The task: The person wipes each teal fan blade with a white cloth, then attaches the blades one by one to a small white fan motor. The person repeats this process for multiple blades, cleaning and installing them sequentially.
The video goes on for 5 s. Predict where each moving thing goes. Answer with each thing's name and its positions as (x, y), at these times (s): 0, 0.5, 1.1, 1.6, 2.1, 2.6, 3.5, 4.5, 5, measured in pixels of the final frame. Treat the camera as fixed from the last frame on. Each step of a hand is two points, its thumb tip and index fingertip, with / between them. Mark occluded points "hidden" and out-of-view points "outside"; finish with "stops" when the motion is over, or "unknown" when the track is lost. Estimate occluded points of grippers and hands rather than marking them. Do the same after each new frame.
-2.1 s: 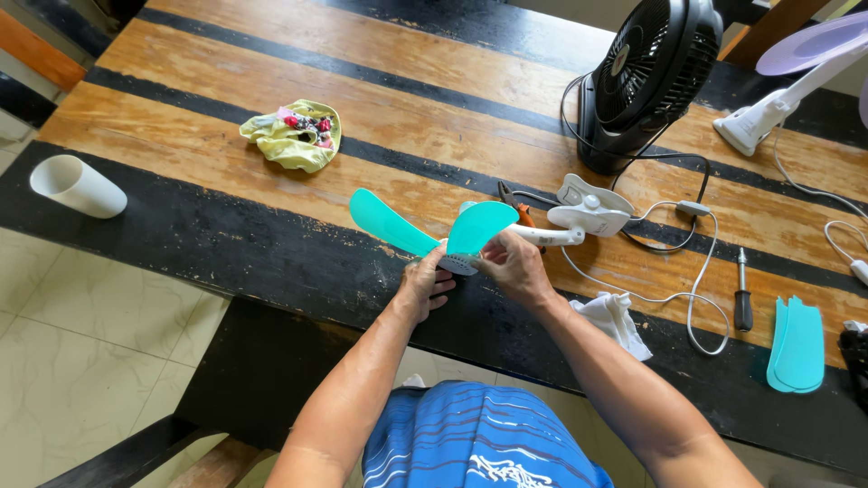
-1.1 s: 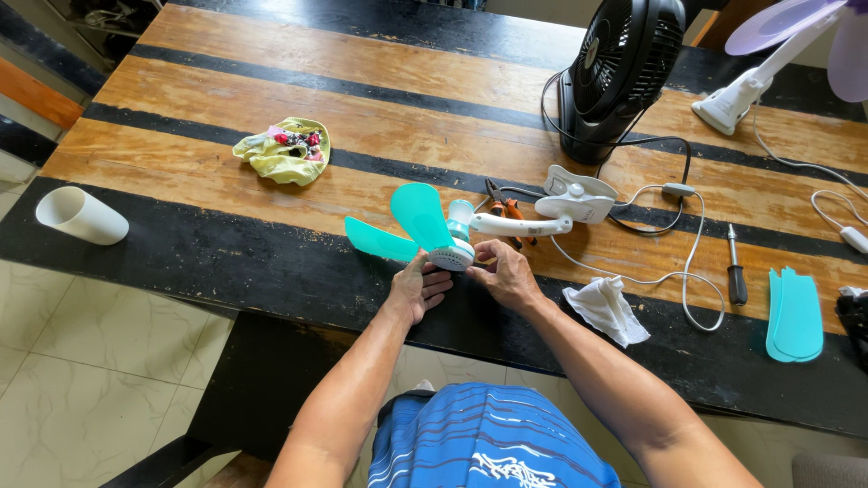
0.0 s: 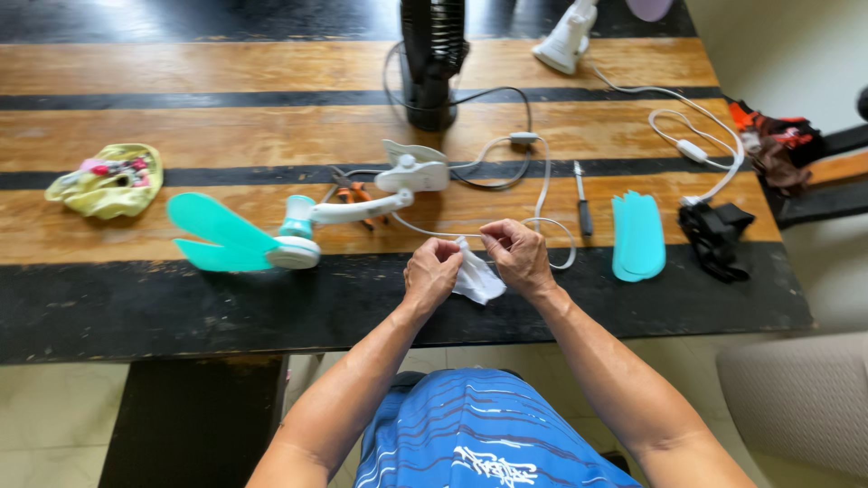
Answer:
teal fan blade: (640, 236) (640, 236) (643, 223) (657, 206) (512, 219) (401, 222) (309, 192) (356, 206) (375, 181)
white cloth: (476, 277) (476, 277) (476, 277) (476, 277) (476, 277) (476, 277) (439, 265) (391, 240) (409, 221)
left hand: (460, 254)/(454, 250) (567, 255)/(561, 245) (614, 222)/(608, 212) (611, 211)/(607, 198) (497, 219)/(488, 183) (384, 248)/(372, 246) (287, 231)/(281, 210) (337, 238)/(335, 221) (355, 207)/(356, 194)
right hand: (483, 236)/(484, 231) (642, 252)/(663, 244) (638, 244)/(679, 231) (677, 210)/(690, 216) (527, 201)/(525, 199) (444, 232)/(453, 217) (434, 282)/(419, 250) (382, 231)/(392, 222) (398, 208)/(410, 198)

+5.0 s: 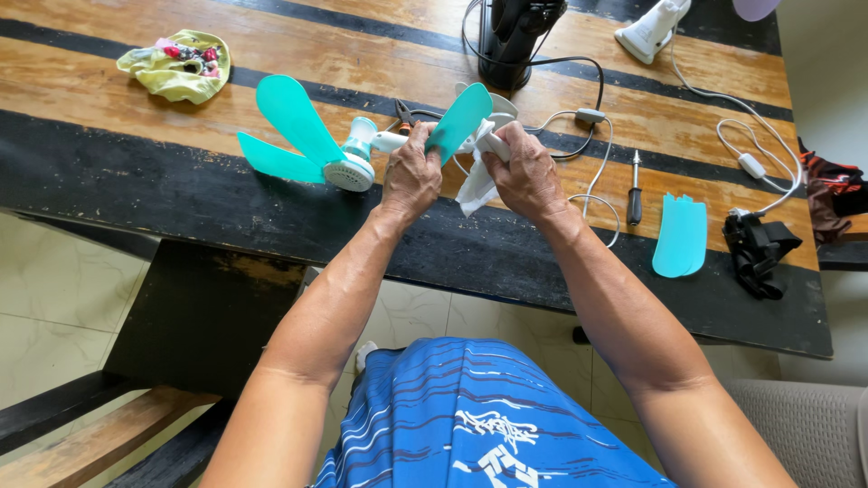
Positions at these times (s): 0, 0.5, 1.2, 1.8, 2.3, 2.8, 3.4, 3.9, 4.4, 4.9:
teal fan blade: (458, 122) (457, 146) (454, 145) (470, 163) (459, 177) (461, 190) (462, 204) (457, 197) (464, 190) (449, 176)
white cloth: (481, 169) (504, 169) (490, 177) (464, 174) (464, 170) (503, 181) (484, 195) (476, 174) (461, 195) (456, 189)
left hand: (439, 141)/(442, 128) (448, 155)/(446, 130) (446, 195)/(450, 149) (453, 210)/(467, 173) (442, 220)/(456, 178) (443, 228)/(454, 191) (449, 233)/(463, 204) (448, 223)/(461, 195) (454, 214)/(463, 195) (421, 180)/(446, 179)
right hand: (484, 150)/(498, 143) (508, 148)/(518, 142) (496, 173)/(498, 153) (474, 196)/(469, 170) (476, 199)/(468, 170) (508, 169)/(512, 165) (472, 194)/(470, 176) (468, 181)/(467, 166) (459, 197)/(459, 179) (455, 205)/(447, 185)

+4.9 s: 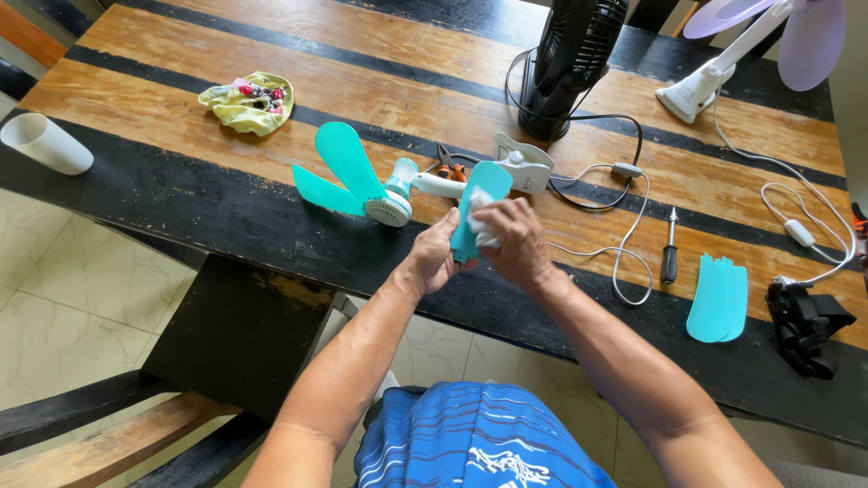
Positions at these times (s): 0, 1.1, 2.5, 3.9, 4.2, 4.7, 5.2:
teal fan blade: (477, 207) (464, 212) (434, 219) (431, 201) (437, 202) (439, 207) (446, 208)
white cloth: (484, 220) (498, 217) (499, 241) (513, 245) (508, 244) (504, 238) (512, 233)
left hand: (451, 209)/(475, 209) (441, 215)/(462, 215) (464, 220)/(459, 218) (463, 206)/(453, 198) (473, 208)/(463, 199) (474, 213)/(464, 200) (478, 218)/(470, 205)
right hand: (481, 235)/(475, 215) (503, 226)/(494, 211) (498, 254)/(491, 234) (512, 227)/(516, 224) (500, 223)/(505, 219) (493, 223)/(502, 218) (504, 222)/(514, 217)

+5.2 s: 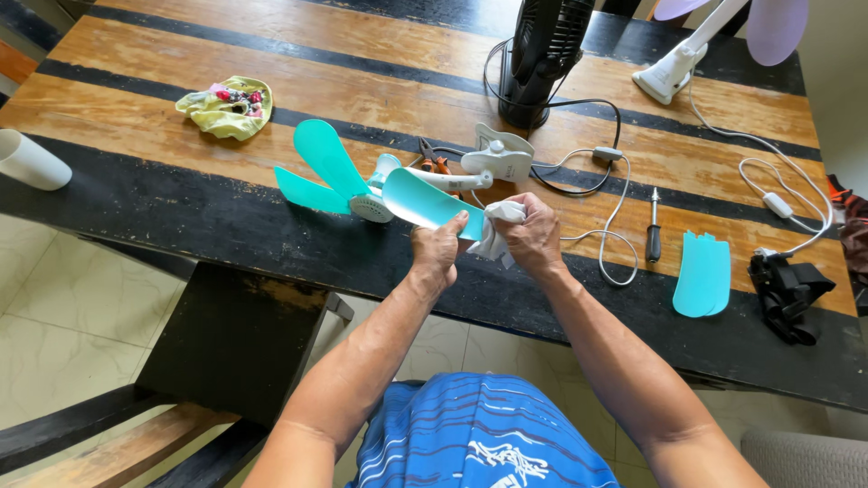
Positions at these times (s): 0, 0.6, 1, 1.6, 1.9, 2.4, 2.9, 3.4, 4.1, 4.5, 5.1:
teal fan blade: (433, 206) (433, 210) (444, 209) (465, 229) (468, 229) (472, 221) (472, 208) (472, 211) (473, 224) (470, 236) (473, 234)
white cloth: (499, 228) (508, 227) (473, 257) (487, 226) (480, 251) (482, 241) (479, 224) (471, 226) (477, 221) (486, 212) (513, 201)
left hand: (465, 215)/(456, 202) (460, 222)/(454, 204) (436, 202)/(463, 209) (442, 210)/(473, 227) (445, 208)/(476, 226) (448, 201)/(481, 224) (447, 193)/(480, 210) (446, 193)/(478, 214) (453, 207)/(479, 223) (459, 212)/(483, 232) (455, 215)/(482, 232)
right hand: (490, 217)/(500, 211) (507, 207)/(523, 195) (463, 251)/(469, 231) (474, 216)/(487, 209) (470, 238)/(481, 225) (470, 232)/(485, 221) (468, 220)/(485, 208) (466, 224)/(481, 210) (475, 209)/(483, 202) (486, 196)/(491, 193) (506, 189)/(517, 188)

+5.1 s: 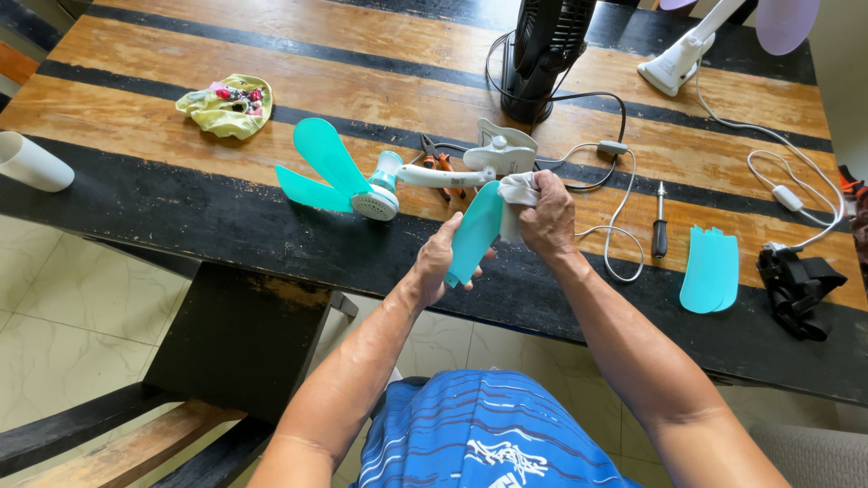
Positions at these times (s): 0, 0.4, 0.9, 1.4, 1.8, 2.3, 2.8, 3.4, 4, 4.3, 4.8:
white cloth: (517, 198) (513, 205) (523, 216) (497, 229) (485, 216) (501, 208) (499, 214) (509, 206) (502, 217) (524, 220) (490, 222)
left hand: (458, 212)/(486, 230) (453, 208)/(484, 227) (466, 213)/(480, 215) (462, 198)/(480, 217) (451, 198)/(490, 216) (470, 211)/(492, 226) (474, 211)/(492, 232) (461, 207)/(494, 224) (452, 205)/(491, 219) (445, 202)/(486, 208) (445, 200)/(481, 208)
right hand: (510, 185)/(521, 185) (505, 197)/(514, 194) (526, 193)/(531, 189) (485, 210)/(489, 203) (476, 217)/(483, 203) (489, 201)/(496, 194) (492, 194)/(506, 188) (497, 193)/(507, 189) (490, 214)/(501, 206) (525, 199)/(533, 184) (479, 221)/(488, 217)

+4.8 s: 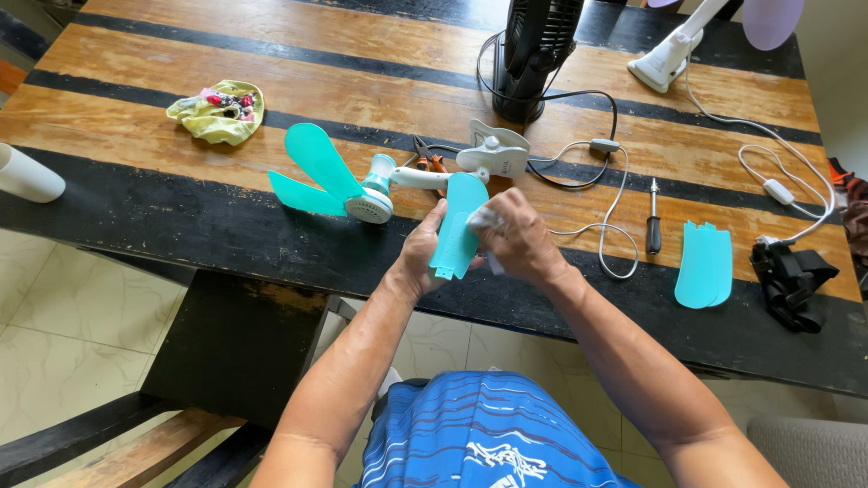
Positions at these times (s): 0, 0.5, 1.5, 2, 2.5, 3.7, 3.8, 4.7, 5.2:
teal fan blade: (460, 225) (455, 226) (448, 241) (454, 216) (442, 181) (443, 191) (442, 189) (432, 174) (423, 160)
white cloth: (484, 222) (474, 234) (515, 263) stops
left hand: (439, 201)/(475, 209) (433, 202)/(467, 206) (452, 222)/(447, 219) (456, 219)/(423, 189) (382, 225)/(353, 213) (369, 221)/(353, 188) (368, 219)/(339, 178) (363, 203)/(364, 208) (358, 178)/(355, 179)
right hand: (473, 222)/(481, 217) (464, 235)/(465, 219) (487, 249)/(491, 230) (462, 249)/(459, 248) (439, 220)/(436, 212) (409, 208)/(414, 202) (409, 207)/(414, 201) (408, 193)/(409, 185) (398, 180)/(395, 171)

